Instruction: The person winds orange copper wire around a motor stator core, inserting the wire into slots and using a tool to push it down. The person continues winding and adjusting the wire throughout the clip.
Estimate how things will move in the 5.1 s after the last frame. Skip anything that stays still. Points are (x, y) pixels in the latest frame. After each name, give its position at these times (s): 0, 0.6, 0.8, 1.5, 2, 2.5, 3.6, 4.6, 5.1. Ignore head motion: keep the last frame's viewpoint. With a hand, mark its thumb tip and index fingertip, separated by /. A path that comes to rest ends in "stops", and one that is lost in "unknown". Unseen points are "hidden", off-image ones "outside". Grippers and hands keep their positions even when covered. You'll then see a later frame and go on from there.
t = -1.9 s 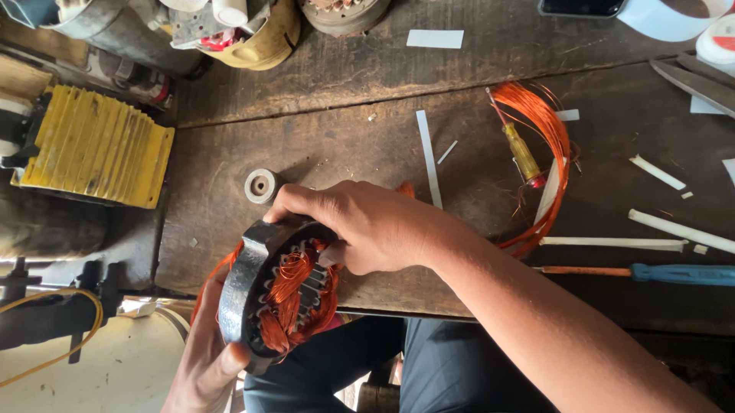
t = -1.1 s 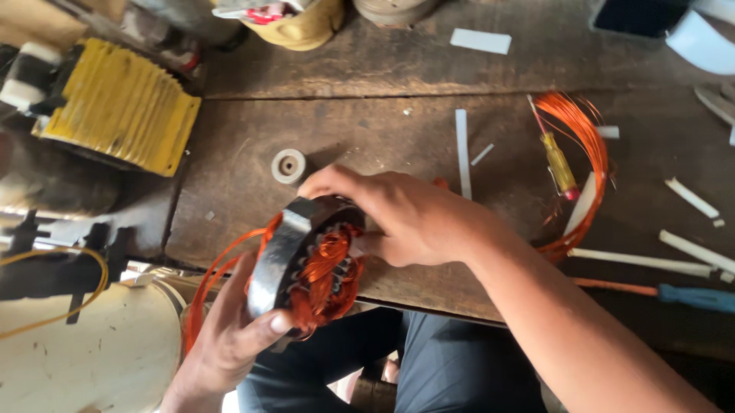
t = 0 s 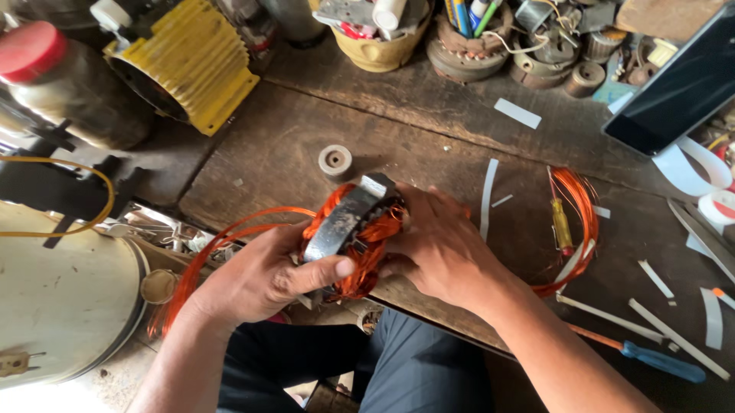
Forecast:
left hand: (347, 267)/(341, 250) (345, 274)/(341, 253) (347, 273)/(342, 248) (343, 262)/(350, 229) (343, 273)/(347, 236) (339, 277)/(344, 260) (359, 280)/(359, 251) (341, 277)/(347, 249) (346, 276)/(345, 278)
right hand: (385, 275)/(381, 253) (384, 270)/(382, 254) (388, 270)/(382, 257) (386, 272)/(395, 182) (387, 273)/(397, 185) (385, 268)/(397, 185) (390, 272)/(398, 200) (384, 274)/(391, 203) (385, 261)/(390, 205)

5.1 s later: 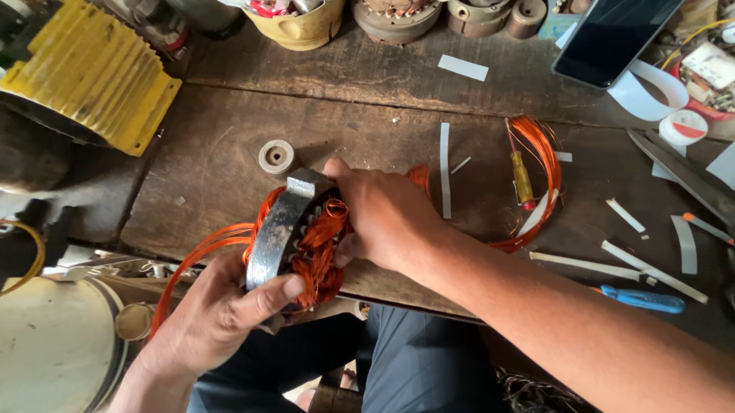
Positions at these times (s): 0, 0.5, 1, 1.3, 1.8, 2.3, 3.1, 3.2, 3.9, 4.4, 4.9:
motor stator with copper windings: (296, 247) (302, 259) (298, 247) (322, 263) (306, 239) (342, 209) (334, 210) (345, 210) (330, 225) (315, 236) (324, 233)
left hand: (292, 287)/(300, 286) (295, 291)/(303, 279) (305, 270)/(269, 193) (339, 316)/(256, 214) (316, 252)/(228, 171) (305, 273)/(197, 204) (318, 313)/(280, 221) (308, 293)/(300, 237) (298, 271)/(303, 248) (293, 278)/(268, 212) (300, 271)/(286, 200)
right hand: (340, 259)/(334, 199) (340, 270)/(334, 203) (374, 285)/(383, 270) (380, 290)/(359, 275) (324, 322)/(339, 276) (325, 283)/(356, 244) (337, 283)/(364, 239) (334, 287)/(363, 246) (317, 308)/(344, 259) (310, 325)/(351, 264) (357, 264)/(357, 256)

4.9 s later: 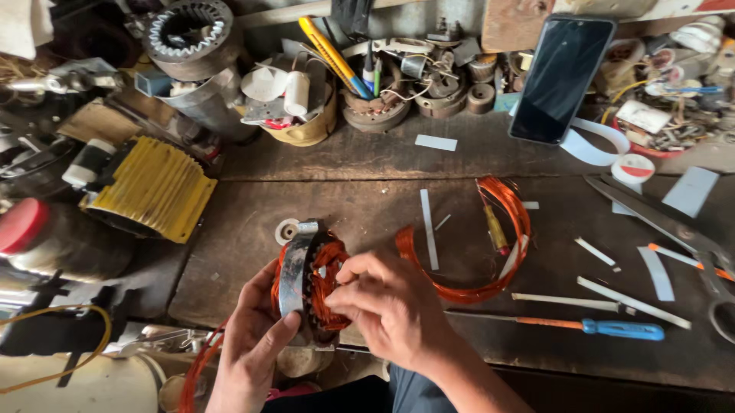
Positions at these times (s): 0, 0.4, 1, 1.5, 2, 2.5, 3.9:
motor stator with copper windings: (310, 285) (325, 288) (315, 288) (314, 287) (322, 289) (328, 289) (316, 276)
left hand: (293, 318)/(283, 263) (305, 319)/(289, 244) (296, 294)/(287, 240) (294, 297)/(290, 237) (298, 304)/(267, 243) (327, 277)/(329, 276) (303, 265)/(294, 247)
right hand: (334, 306)/(334, 300) (400, 232)/(396, 226) (344, 270)/(339, 263) (346, 262)/(349, 248) (355, 263)/(357, 258) (341, 250)/(342, 248) (382, 251)/(381, 242)

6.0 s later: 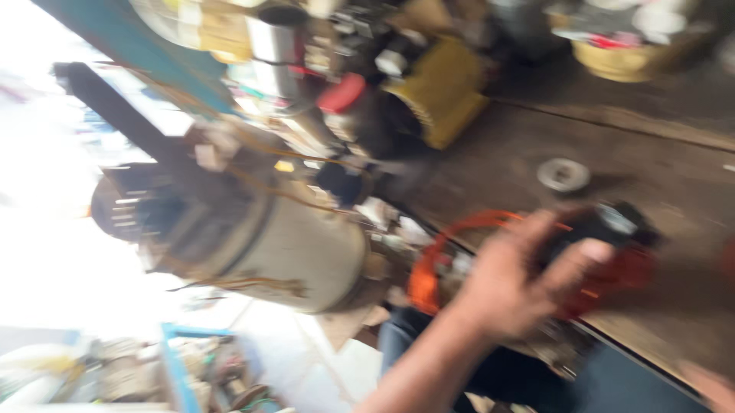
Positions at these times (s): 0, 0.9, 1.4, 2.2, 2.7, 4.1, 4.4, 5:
motor stator with copper windings: (597, 262) (605, 272) (605, 259) (618, 273) (610, 270) (615, 268) (623, 268) (592, 283)
blue-handled tool with orange-sleeved blade: hidden outside (711, 397) outside outside outside outside outside
left hand: (608, 254)/(592, 213) (599, 253)/(589, 219) (597, 239)/(591, 212) (651, 223)/(618, 201) (643, 216)/(612, 195) (647, 208)/(622, 196) (662, 216)/(636, 201) (538, 216)/(585, 206)

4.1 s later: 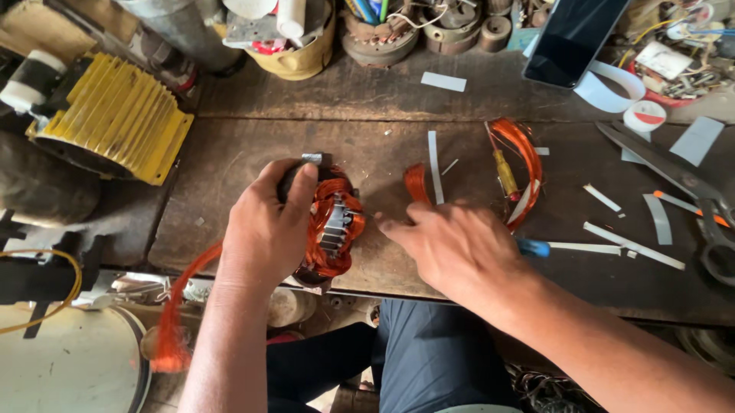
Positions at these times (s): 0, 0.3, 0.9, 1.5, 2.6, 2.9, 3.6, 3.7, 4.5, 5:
motor stator with copper windings: (323, 221) (324, 220) (308, 244) (323, 236) (297, 228) (309, 222) (318, 222) (301, 229) (291, 242) (317, 230)
blue-handled tool with orange-sleeved blade: (448, 232) (444, 218) (368, 215) (178, 283) (237, 276) (238, 266) (230, 291) (233, 295) (268, 297) (238, 340)
left hand: (309, 168)/(302, 166) (316, 170)/(310, 165) (223, 215)/(280, 185) (175, 292)/(174, 296) (234, 273)/(228, 286) (236, 271)/(230, 271) (227, 294)/(219, 298) (226, 301)/(221, 305) (260, 301)/(256, 318) (224, 357)/(218, 359)
right hand: (427, 228)/(391, 220) (414, 223)/(391, 222) (370, 210)/(353, 188) (249, 178)/(282, 170) (237, 162)/(270, 168) (266, 159)/(286, 169) (284, 157)/(305, 169) (262, 170)/(292, 187) (250, 188)/(271, 192) (314, 177)/(323, 178)

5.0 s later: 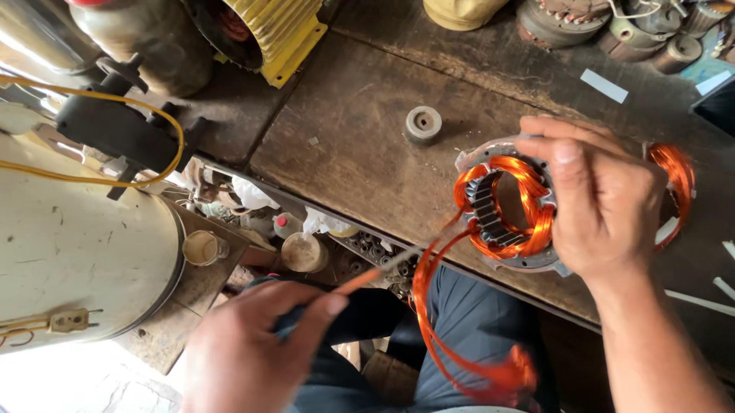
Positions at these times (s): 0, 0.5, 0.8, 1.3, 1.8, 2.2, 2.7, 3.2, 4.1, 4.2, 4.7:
motor stator with copper windings: (509, 206) (493, 218) (488, 205) (485, 188) (492, 195) (515, 225) (572, 214) (545, 207) (507, 222) (499, 228) (467, 209)
blue-handled tool with orange-sleeved blade: (350, 287) (382, 278) (385, 278) (351, 286) (540, 117) outside (618, 273) (539, 311) (731, 314) stops
left hand: (338, 299)/(321, 298) (384, 284)/(362, 291) (385, 292)/(373, 295) (338, 304)/(331, 297) (486, 188)/(479, 230) (511, 166)/(492, 138) (578, 202)/(551, 144) (547, 196)/(527, 145) (465, 172)/(478, 148) (463, 182)/(473, 151) (458, 228)/(464, 132)
right hand: (564, 149)/(527, 152) (526, 157)/(504, 153) (531, 142)/(512, 142) (519, 133)/(505, 136) (576, 149)/(478, 117) (733, 212)/(601, 182) (603, 348)/(583, 293) (495, 340)/(487, 285) (512, 307)/(542, 257) (476, 296)/(514, 240) (439, 290)/(474, 225)

